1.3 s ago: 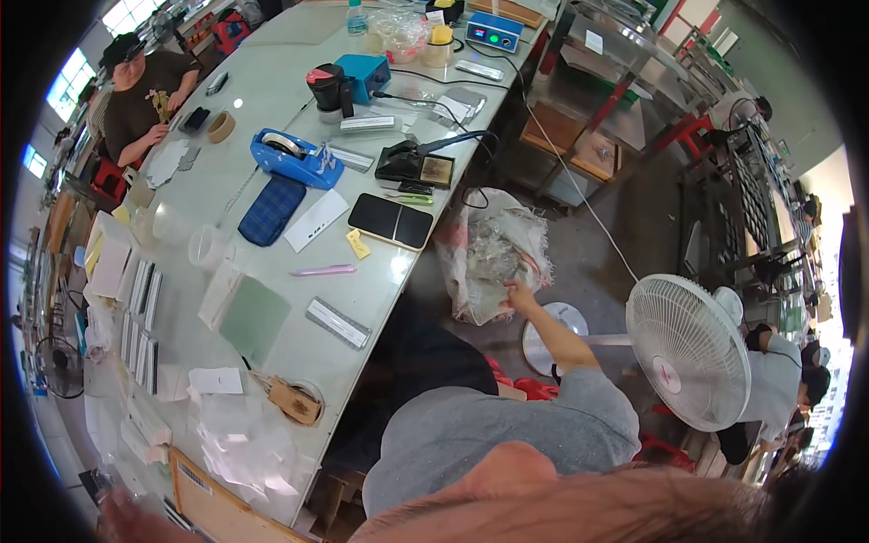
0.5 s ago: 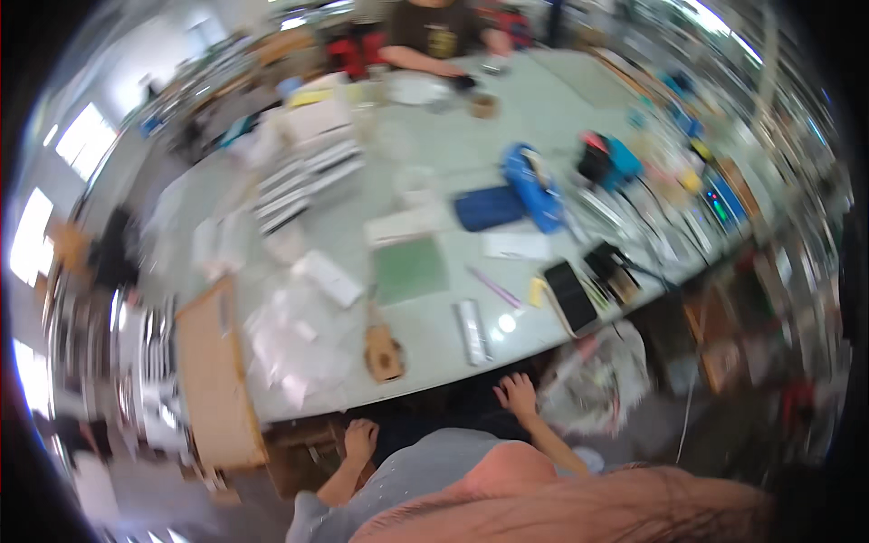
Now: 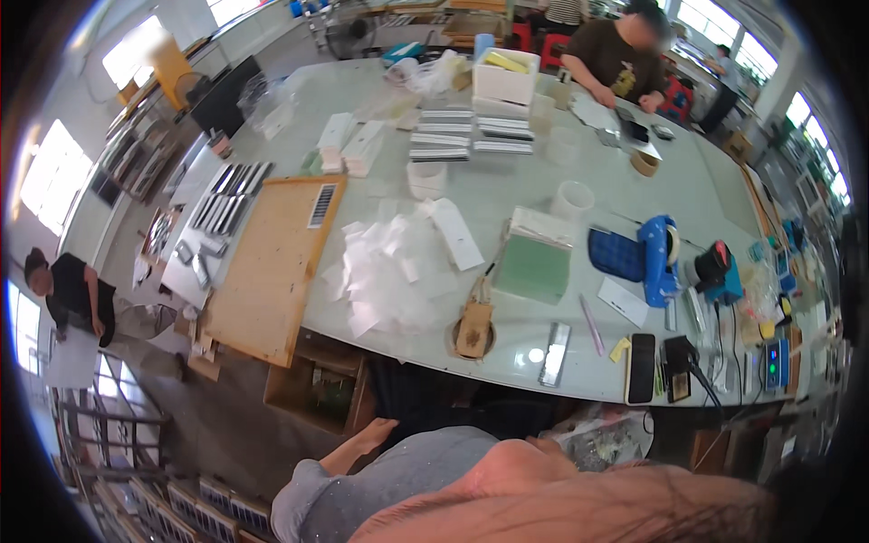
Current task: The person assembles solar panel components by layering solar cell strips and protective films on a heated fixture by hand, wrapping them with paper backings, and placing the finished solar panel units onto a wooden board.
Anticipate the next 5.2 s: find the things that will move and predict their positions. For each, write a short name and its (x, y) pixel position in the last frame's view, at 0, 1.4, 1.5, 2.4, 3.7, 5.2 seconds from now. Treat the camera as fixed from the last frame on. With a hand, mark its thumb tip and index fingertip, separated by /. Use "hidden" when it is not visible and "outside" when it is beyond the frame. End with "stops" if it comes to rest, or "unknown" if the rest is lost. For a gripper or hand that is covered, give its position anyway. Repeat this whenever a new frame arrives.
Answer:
stack of solar cell strips: (439, 156) (430, 158) (426, 157) (422, 173) (544, 347) (552, 343)
left hand: (395, 420)/(400, 428) (386, 150)/(379, 162) (384, 147)/(384, 163) (402, 152)/(401, 156) (550, 327)/(556, 316) (452, 382)/(453, 380)
right hand: (522, 445)/(523, 446) (438, 166)/(448, 149) (433, 167)/(441, 151) (520, 229)/(539, 203) (556, 368)/(567, 354) (575, 335)/(587, 323)

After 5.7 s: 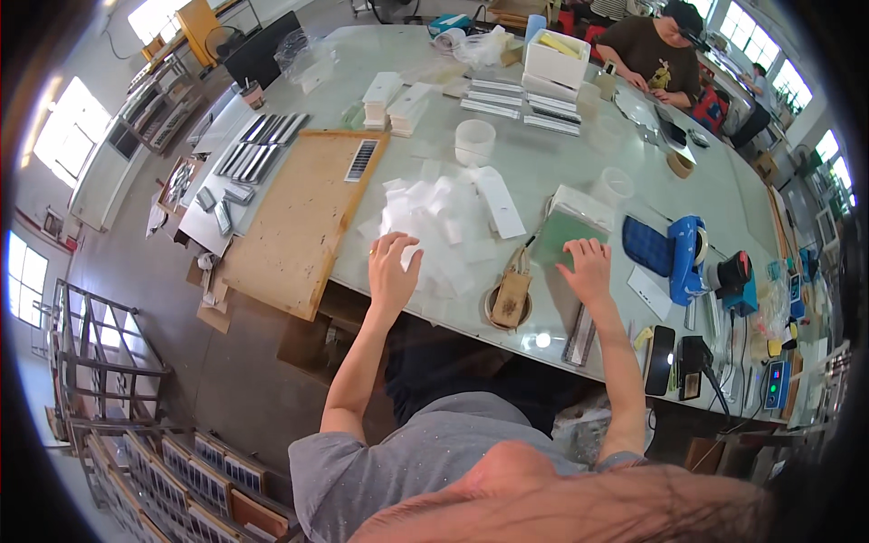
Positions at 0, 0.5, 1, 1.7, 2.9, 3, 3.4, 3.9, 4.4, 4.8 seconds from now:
clear rectangular sheet: (570, 246) (584, 231) (531, 278) (527, 287) (514, 305) stops
translucent protective film: hidden (431, 200) (456, 243) (466, 284) (513, 309) stops
left hand: (419, 253)/(415, 241) (444, 192)/(445, 179) (459, 215)/(464, 220) (468, 291)/(470, 292) (490, 349)/(497, 342) (493, 348)/(497, 343) (493, 344)/(494, 339) (492, 350)/(496, 335) (493, 357)/(503, 339) (492, 355)/(504, 339)
right hand: (559, 266)/(567, 253) (597, 240)/(598, 235) (533, 290)/(544, 266) (532, 298)/(544, 274) (522, 291)/(532, 291) (522, 290)/(532, 290) (521, 286)/(531, 286) (570, 299)/(585, 284) (575, 339)/(596, 302) (581, 312)/(590, 288)

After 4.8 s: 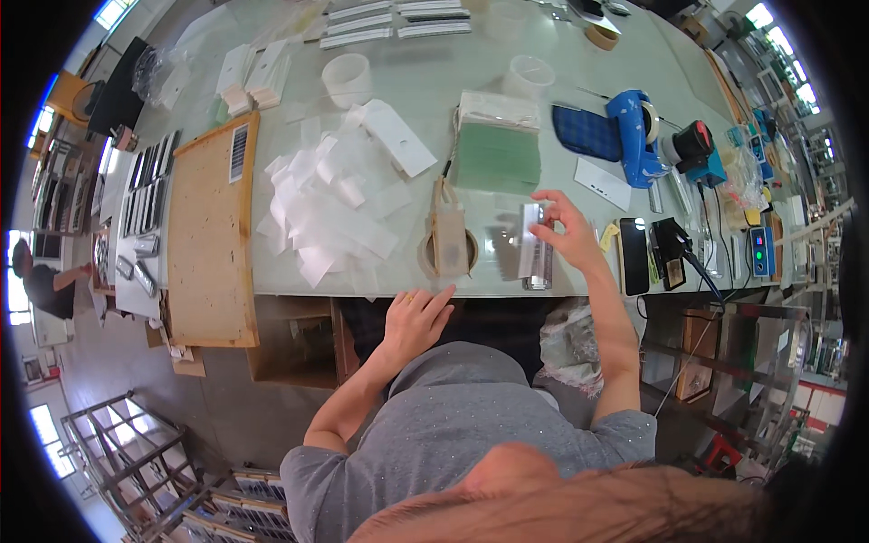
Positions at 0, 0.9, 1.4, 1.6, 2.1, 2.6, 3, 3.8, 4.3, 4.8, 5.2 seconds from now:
solar cell strip: (532, 240) (453, 245) (452, 246) (451, 246) (451, 247) (453, 247) (452, 248) (452, 247) (454, 248) (453, 247) (455, 278)
white backing sheet with hole: (399, 138) (399, 138) (399, 138) (399, 138) (399, 138) (399, 138) (399, 138) (399, 138) (399, 138) (399, 138) (456, 218)
left hand: (448, 307)/(453, 287) (447, 311)/(456, 289) (445, 311)/(455, 289) (446, 312)/(456, 288) (445, 312)/(455, 289) (445, 312)/(455, 290) (444, 312)/(454, 290) (445, 314)/(454, 290) (426, 225)/(423, 210) (417, 165)/(408, 157) (443, 268)/(448, 263)
right hand: (531, 231)/(533, 200) (453, 228)/(459, 205) (453, 229)/(458, 207) (454, 229)/(459, 207) (453, 230)/(459, 208) (449, 228)/(459, 205) (449, 230)/(457, 209) (446, 231)/(456, 210) (447, 228)/(457, 217) (447, 227)/(454, 218) (462, 201)/(464, 210)

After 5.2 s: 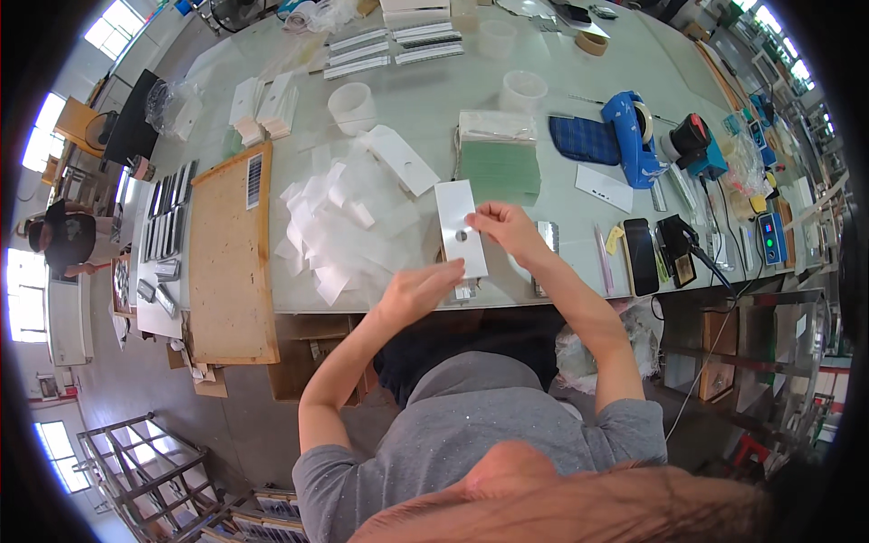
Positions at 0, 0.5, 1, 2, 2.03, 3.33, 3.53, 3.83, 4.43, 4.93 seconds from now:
solar cell strip: (464, 289) hidden hidden (468, 258) (469, 259) hidden hidden (469, 272) (459, 266) (259, 195)
white backing sheet with hole: (460, 231) (459, 260) (459, 261) (468, 258) (469, 260) (478, 309) (480, 314) (469, 273) (458, 266) (259, 195)
left hand: (453, 281)/(457, 275) (453, 308)/(452, 305) (455, 308)/(452, 304) (443, 257)/(454, 252) (444, 259)/(455, 256) (446, 312)/(454, 306) (451, 307)/(458, 301) (442, 263)/(457, 258) (439, 263)/(450, 254) (251, 201)/(255, 193)
right hand: (467, 215)/(471, 225) (469, 254)/(483, 256) (467, 255)/(482, 254) (471, 248)/(472, 236) (472, 247)/(476, 235) (500, 299)/(496, 300) (501, 300)/(497, 300) (488, 258)/(484, 257) (479, 256)/(473, 255) (498, 287)/(503, 268)

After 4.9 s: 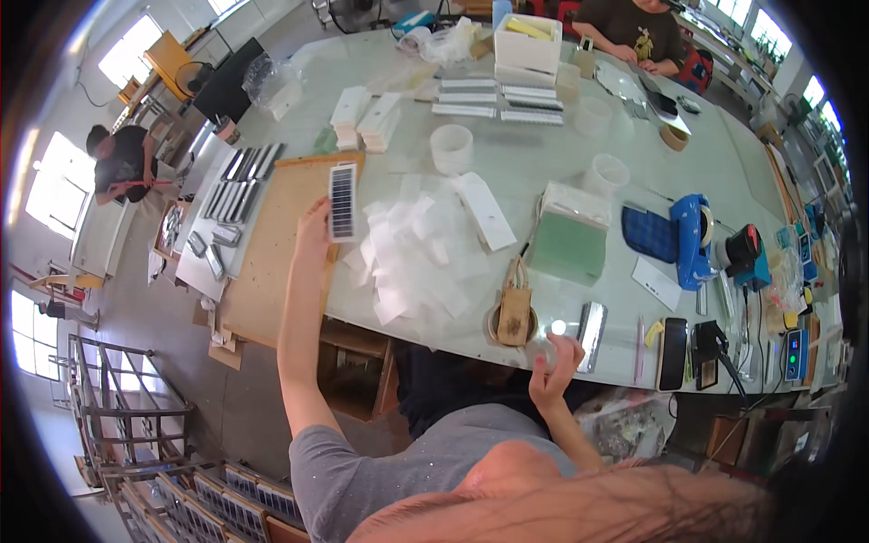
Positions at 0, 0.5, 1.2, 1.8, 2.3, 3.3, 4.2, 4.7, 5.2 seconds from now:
clear rectangular sheet: hidden hidden hidden (564, 256) (538, 277) (513, 317) stops
translucent protective film: hidden hidden hidden (409, 261) (476, 312) (512, 321) stops
solar cell strip: hidden hidden hidden hidden hidden hidden hidden (587, 335) (560, 321)
left hand: (327, 204)/(333, 197) (324, 181)/(328, 178) (329, 269)/(320, 269) (402, 256)/(402, 238) (464, 310)/(460, 277) (493, 365)/(499, 351) (496, 357)/(496, 349) (495, 370)/(504, 355) (491, 369)/(505, 356)
right hand: (539, 351)/(548, 335) (514, 370)/(531, 343) (521, 365)/(537, 337) (559, 265)/(564, 254) (549, 281)/(561, 252) (523, 298)/(530, 295) (528, 286)/(535, 274) (583, 337)/(601, 299) (568, 304)/(574, 285)

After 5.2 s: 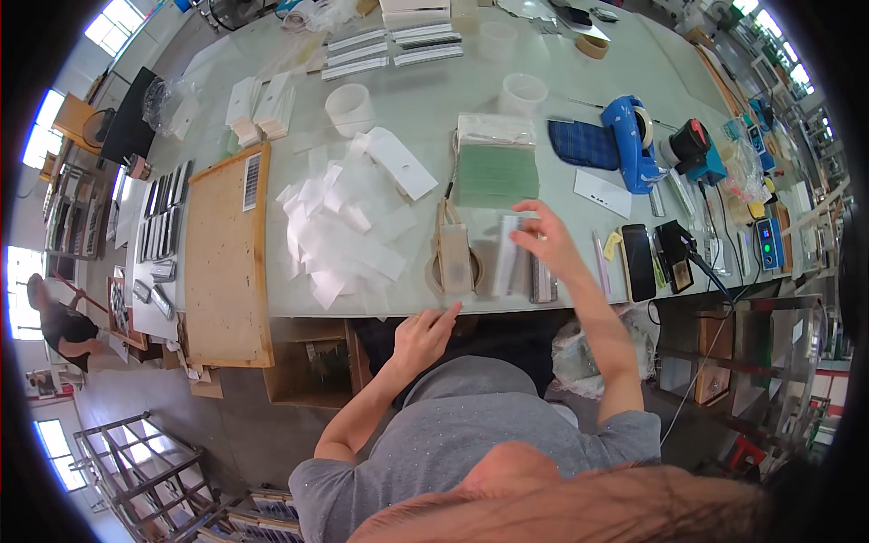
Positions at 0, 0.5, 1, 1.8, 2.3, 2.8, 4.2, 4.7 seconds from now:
solar cell strip: (508, 255) (454, 259) (454, 263) (454, 263) (455, 265) (456, 265) (458, 296) hidden
white backing sheet with hole: (401, 163) (401, 163) (401, 163) (401, 163) (401, 163) (401, 163) (459, 241) (455, 264)
left hand: (450, 322)/(459, 305) (449, 323)/(459, 305) (450, 325)/(459, 304) (448, 324)/(460, 304) (448, 325)/(460, 305) (447, 324)/(460, 306) (447, 291)/(446, 287) (445, 311)/(444, 307)
right hand: (511, 236)/(513, 214) (456, 236)/(459, 220) (456, 240)/(459, 225) (454, 243)/(459, 226) (452, 244)/(458, 226) (452, 245)/(459, 228) (461, 223)/(463, 235) (458, 256)/(476, 254)

